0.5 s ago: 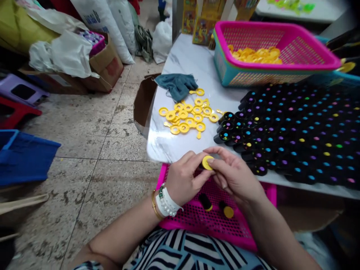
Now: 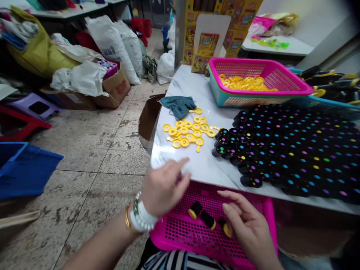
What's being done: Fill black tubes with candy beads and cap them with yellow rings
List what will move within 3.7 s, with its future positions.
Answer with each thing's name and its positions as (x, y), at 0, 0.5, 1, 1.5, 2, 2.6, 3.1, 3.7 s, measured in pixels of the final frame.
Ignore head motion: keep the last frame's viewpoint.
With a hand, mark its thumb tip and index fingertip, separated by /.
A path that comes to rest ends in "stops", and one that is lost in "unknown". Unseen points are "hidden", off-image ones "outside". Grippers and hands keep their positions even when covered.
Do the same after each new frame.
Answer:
black tube: (251, 181) (251, 181) (249, 178) (217, 175) (216, 176) (220, 176) (219, 177) (218, 207)
yellow ring cap: (177, 143) (233, 202) (254, 200) (226, 178) (221, 175) (221, 174) (221, 176) (225, 207)
left hand: (188, 175)/(190, 160) (226, 201)/(229, 209) (251, 192)/(248, 173) (223, 182)/(221, 170) (224, 183)/(225, 176) (225, 183)/(224, 170) (222, 181)/(226, 172) (202, 169)/(198, 155)
right hand: (221, 206)/(218, 196) (233, 207)/(228, 191) (256, 201)/(247, 189) (230, 177)/(222, 168) (223, 172)/(221, 171) (231, 173)/(230, 170) (221, 169)/(219, 168) (226, 198)/(223, 194)

